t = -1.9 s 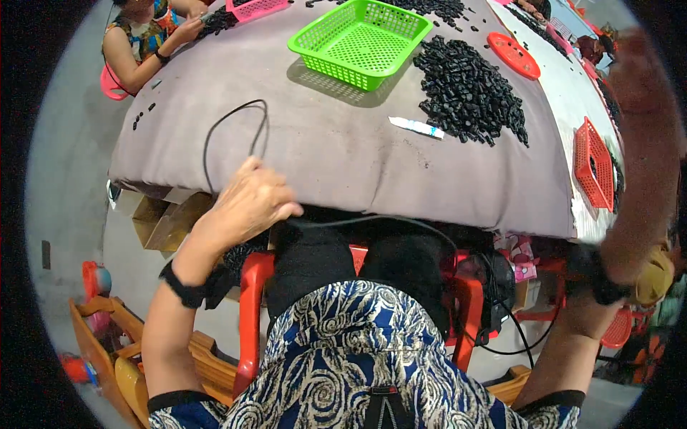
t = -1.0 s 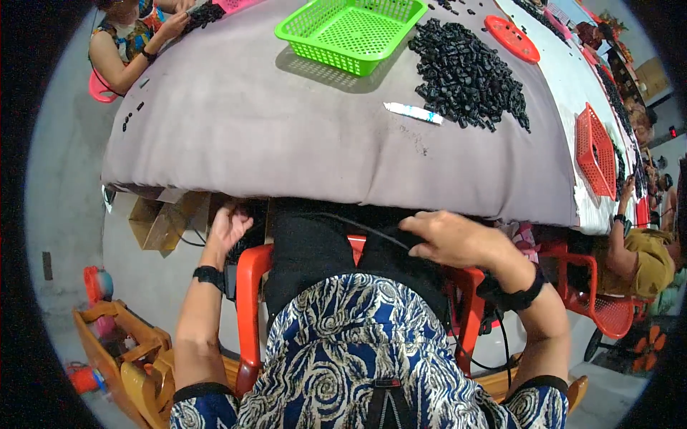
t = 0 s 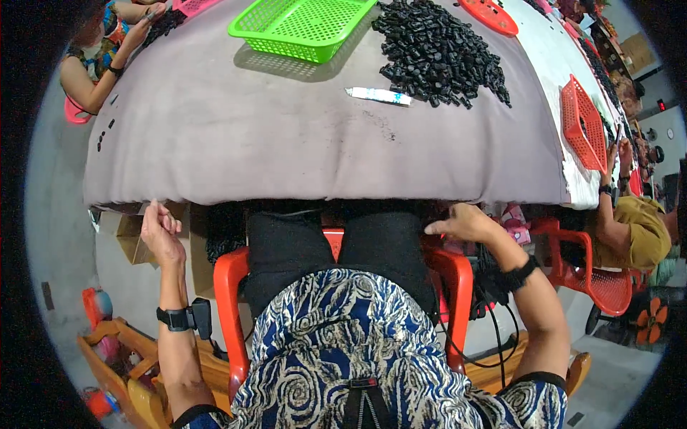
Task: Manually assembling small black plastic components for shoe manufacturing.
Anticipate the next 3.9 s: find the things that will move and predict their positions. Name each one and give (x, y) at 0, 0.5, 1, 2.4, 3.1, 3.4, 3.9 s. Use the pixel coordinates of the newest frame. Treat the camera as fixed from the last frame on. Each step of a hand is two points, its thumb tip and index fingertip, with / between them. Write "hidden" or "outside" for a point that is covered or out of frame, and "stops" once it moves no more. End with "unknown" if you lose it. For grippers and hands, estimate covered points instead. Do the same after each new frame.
green plastic basket: (303, 24) (303, 24) (303, 24) (303, 24) (306, 13) (303, 17) (299, 10)
small blade with white and blue handle: (379, 95) (379, 95) (379, 95) (379, 98) (371, 97) (456, 78) (479, 99)
left hand: (152, 201)/(162, 213) (175, 145)/(173, 139) (201, 140)/(182, 119) (242, 84)/(228, 48) (304, 62)/(309, 45) (252, 64)/(264, 54) (314, 42)/(316, 11)
right hand: (442, 235)/(447, 220) (537, 140)/(538, 143) (522, 137)/(525, 135) (416, 113)/(401, 96) (379, 97)/(377, 86) (453, 83)/(449, 81) (474, 102)/(472, 105)

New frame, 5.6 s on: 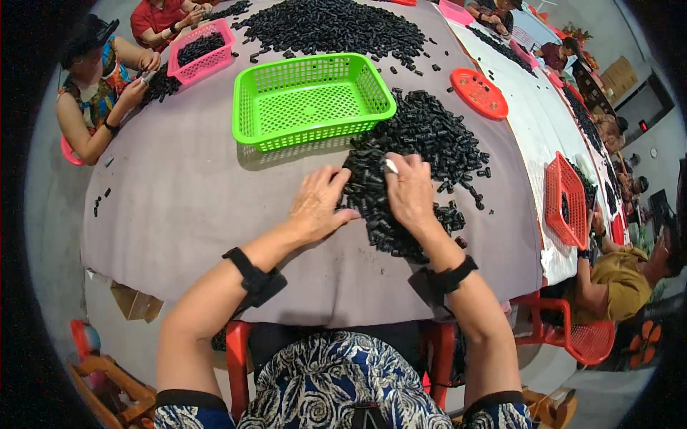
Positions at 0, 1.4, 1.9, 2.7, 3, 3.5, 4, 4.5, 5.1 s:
small blade with white and blue handle: (391, 166) (455, 217) (387, 202) (543, 265) (544, 264) (550, 258) (547, 255) (535, 235) (489, 222)
pile of small black plastic parts: (413, 164) (390, 176) (387, 168) (380, 174) stops
left hand: (354, 214)/(348, 171) (363, 313)/(378, 288) (364, 316)/(378, 290) (362, 306)/(372, 274) (362, 305)/(373, 274) (362, 305)/(371, 278) (362, 299)/(357, 294) outside/(222, 307) outside/(94, 323)
right hand: (393, 168)/(391, 159) (441, 239)/(459, 208) (374, 226)/(390, 193) (541, 263)/(546, 267) (541, 258)/(546, 268) (548, 254)/(552, 262) (547, 253)/(552, 258) (529, 230)/(534, 231) (481, 218)/(487, 221)

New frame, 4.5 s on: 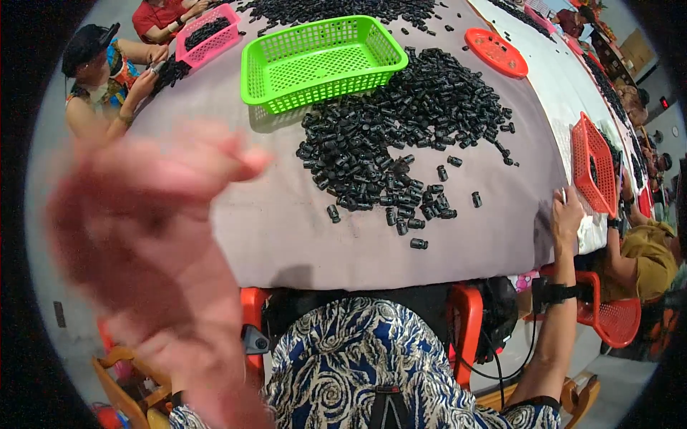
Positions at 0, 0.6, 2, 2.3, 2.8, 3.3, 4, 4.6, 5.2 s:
small blade with white and blue handle: (564, 196) (515, 179) (423, 173) (408, 144) (386, 167) (398, 136) (408, 147) stops
left hand: outside/(159, 190) (170, 408)/(75, 257) (401, 243)/(414, 217) (389, 219)/(395, 193) (356, 226)/(355, 214) (368, 172)/(366, 149) (361, 148)/(370, 141) (362, 153)/(368, 149) (365, 159)/(367, 146)
right hand: (557, 190)/(562, 192) (506, 175)/(512, 178) (419, 190)/(416, 177) (407, 163)/(409, 149) (367, 185)/(366, 187) (378, 148)/(367, 138) (383, 158)/(370, 142) (374, 166)/(372, 155) (377, 159)/(377, 152)

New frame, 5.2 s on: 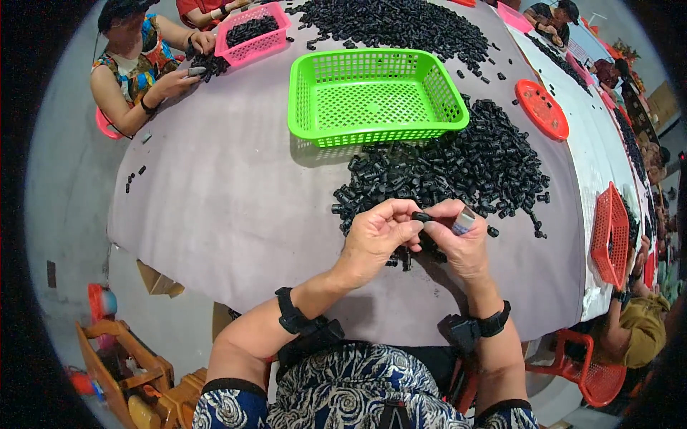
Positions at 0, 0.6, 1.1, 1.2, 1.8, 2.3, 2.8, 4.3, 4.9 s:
small blade with white and blue handle: (463, 223) (454, 242) (460, 226) (461, 226) (460, 227) (460, 219) (456, 225) (472, 168) (445, 230)
small black plastic part: (422, 217) (421, 225) (422, 224) (421, 225) (421, 224) (424, 219) (422, 219) hidden (392, 83)
left hand: (418, 224)/(421, 208) (417, 224)/(425, 220) (416, 223)/(425, 231) (416, 223)/(424, 232) (415, 219)/(426, 230) (417, 223)/(423, 224) (414, 219)/(423, 225) (405, 209)/(414, 216) (388, 191)/(400, 200)
right hand: (428, 224)/(429, 216) (422, 238)/(433, 229) (424, 232)/(419, 221) (428, 227)/(421, 221) (426, 232)/(424, 223) (434, 215)/(430, 222) (420, 230)/(422, 215) (441, 175)/(442, 177) (428, 236)/(437, 225)

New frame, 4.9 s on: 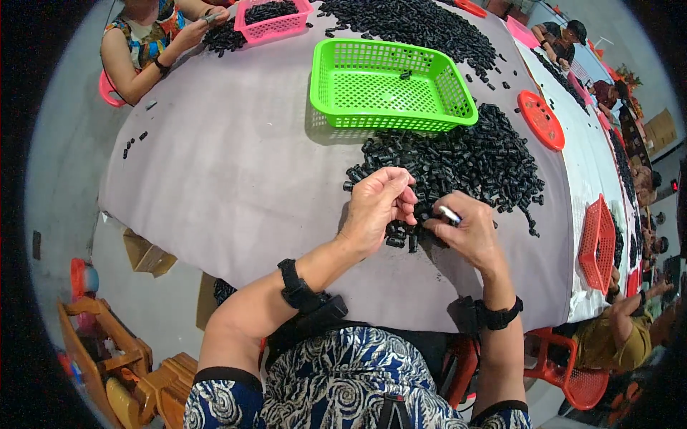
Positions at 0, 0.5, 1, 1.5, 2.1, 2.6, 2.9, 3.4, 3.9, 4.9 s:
small blade with white and blue handle: (450, 216) (432, 214) (476, 210) (466, 211) (470, 209) (467, 209) (468, 207) (469, 207) (457, 204) (446, 199)
left hand: (402, 173)/(412, 183) (407, 179)/(415, 184) (422, 193)/(426, 193) (430, 202)/(432, 202) (427, 202)/(430, 205) (424, 200)/(428, 202) (424, 202)/(429, 204) (426, 207)/(433, 207) (421, 199)/(430, 200) (425, 208)/(434, 210)
right hand: (434, 221)/(443, 211) (424, 218)/(427, 210) (448, 210)/(451, 207) (435, 214)/(438, 209) (438, 211)/(439, 201) (439, 207)/(435, 199) (440, 207)/(436, 200) (442, 204)/(435, 198) (456, 204)/(439, 195) (446, 205)/(446, 200)

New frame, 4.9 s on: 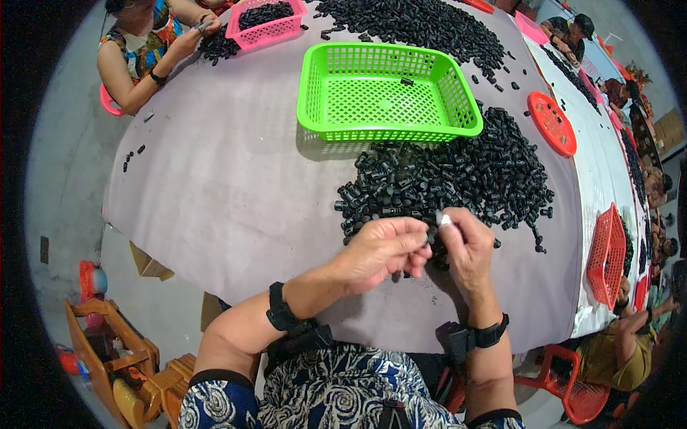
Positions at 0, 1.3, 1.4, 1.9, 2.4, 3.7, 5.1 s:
small blade with white and blue handle: (443, 220) (472, 215) (463, 222) (462, 231) (488, 218) (430, 263) (461, 223)
small black plastic part: (430, 234) (426, 231) (428, 228) (432, 234) hidden (361, 82) (361, 82)
small black plastic part: hidden hidden hidden hidden hidden (411, 267) (430, 230)
left hand: (418, 232)/(429, 233) (416, 229)/(426, 227) (415, 226)/(427, 225) (421, 231)/(430, 235) (420, 225)/(430, 237) (401, 205)/(410, 204) (417, 227)/(426, 229)
right hand: (443, 227)/(444, 221) (469, 219)/(462, 216) (451, 231)/(448, 219) (437, 232)/(434, 229) (457, 213)/(457, 214) (421, 271)/(427, 263) (440, 218)/(427, 220)

